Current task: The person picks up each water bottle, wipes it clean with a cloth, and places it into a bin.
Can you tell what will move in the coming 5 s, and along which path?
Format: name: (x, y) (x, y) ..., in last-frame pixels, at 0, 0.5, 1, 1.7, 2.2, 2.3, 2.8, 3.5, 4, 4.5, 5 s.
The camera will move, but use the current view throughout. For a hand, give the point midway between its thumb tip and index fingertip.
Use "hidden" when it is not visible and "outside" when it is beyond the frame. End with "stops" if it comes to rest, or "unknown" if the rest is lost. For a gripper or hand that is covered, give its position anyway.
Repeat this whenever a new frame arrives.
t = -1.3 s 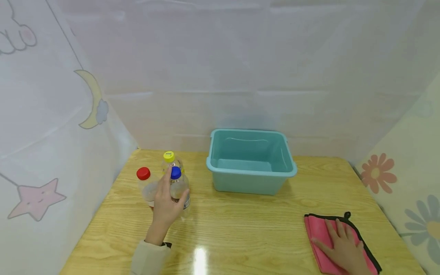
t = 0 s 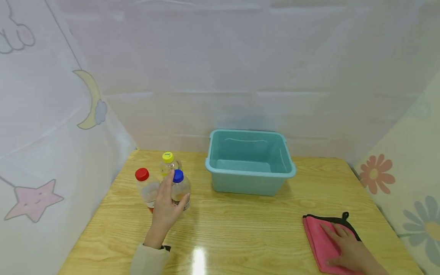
clear bottle with blue cap: (181, 192) (183, 193) (191, 194) (202, 198) (209, 201) (211, 201) (223, 204) (236, 207) (239, 207) (240, 207) (244, 211)
pink cloth with black trim: (334, 244) (334, 240) (333, 235) (326, 229) (320, 223) (320, 223) (310, 218) (302, 214) (298, 212) (285, 207) (277, 207)
left hand: (185, 185) (189, 183) (198, 185) (208, 190) (215, 193) (218, 193) (232, 196) (245, 200) (248, 199) (249, 197) (252, 201)
right hand: (328, 244) (332, 238) (331, 233) (327, 224) (324, 221) (324, 220) (315, 217) (307, 214) (303, 212) (291, 207) (283, 209)

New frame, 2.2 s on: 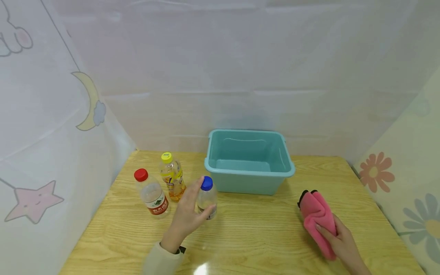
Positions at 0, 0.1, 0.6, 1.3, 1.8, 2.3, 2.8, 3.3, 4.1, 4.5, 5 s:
clear bottle with blue cap: (207, 201) (209, 201) (221, 203) (235, 207) (238, 207) (239, 206) (242, 210) stops
pink cloth with black trim: (318, 222) (317, 222) (308, 216) (300, 213) (296, 211) (284, 206) (276, 205) (270, 204) (263, 207) (262, 210) (260, 216)
left hand: (213, 192) (216, 193) (230, 196) (243, 199) (246, 199) (248, 197) (250, 200) stops
right hand: (323, 219) (323, 219) (314, 216) (306, 213) (302, 211) (290, 206) (282, 208) (274, 207) (265, 210) (264, 212) (261, 216)

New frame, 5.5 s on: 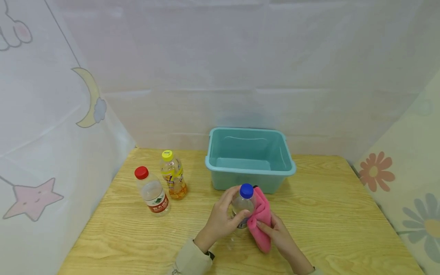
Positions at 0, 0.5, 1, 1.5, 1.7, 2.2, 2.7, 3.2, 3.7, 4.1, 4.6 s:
pink cloth with black trim: (261, 218) (262, 218) (266, 212) (271, 208) (271, 208) (268, 209) (262, 210) (260, 213) (257, 218) (256, 221) (255, 225)
right hand: (260, 217) (264, 215) (269, 214) (275, 213) (275, 213) (271, 213) (264, 215) (261, 219) (258, 222) stops

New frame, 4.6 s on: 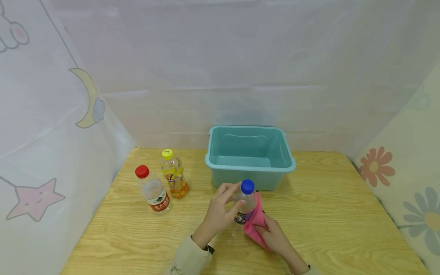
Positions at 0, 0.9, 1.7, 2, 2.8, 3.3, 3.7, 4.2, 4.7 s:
pink cloth with black trim: (256, 222) (263, 215) (267, 208) (266, 207) (263, 202) (261, 201) (260, 202) (258, 204) (256, 208)
right hand: (258, 222) (268, 213) (274, 209) (274, 207) (270, 203) (267, 200) (267, 201) (263, 205) (260, 212)

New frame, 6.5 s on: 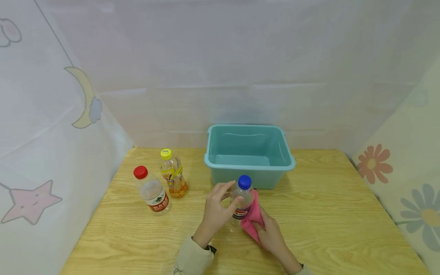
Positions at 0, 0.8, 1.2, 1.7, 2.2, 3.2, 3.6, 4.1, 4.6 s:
pink cloth with black trim: (253, 218) (266, 218) (270, 215) (273, 214) (271, 213) (260, 209) (259, 208) (258, 211) (256, 216)
right hand: (259, 213) (271, 214) (276, 213) (279, 211) (279, 208) (266, 202) (264, 200) (265, 202) (261, 211)

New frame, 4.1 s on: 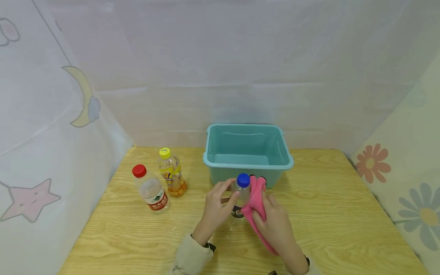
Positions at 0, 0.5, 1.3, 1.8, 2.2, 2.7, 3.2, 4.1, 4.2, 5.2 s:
pink cloth with black trim: (256, 210) (254, 214) (252, 221) (250, 223) (251, 222) (252, 222) (258, 219) (261, 209) (261, 208) (256, 207)
right hand: (263, 201) (259, 210) (257, 213) (256, 214) (257, 212) (259, 211) (263, 208) (267, 201) (266, 200) (259, 197)

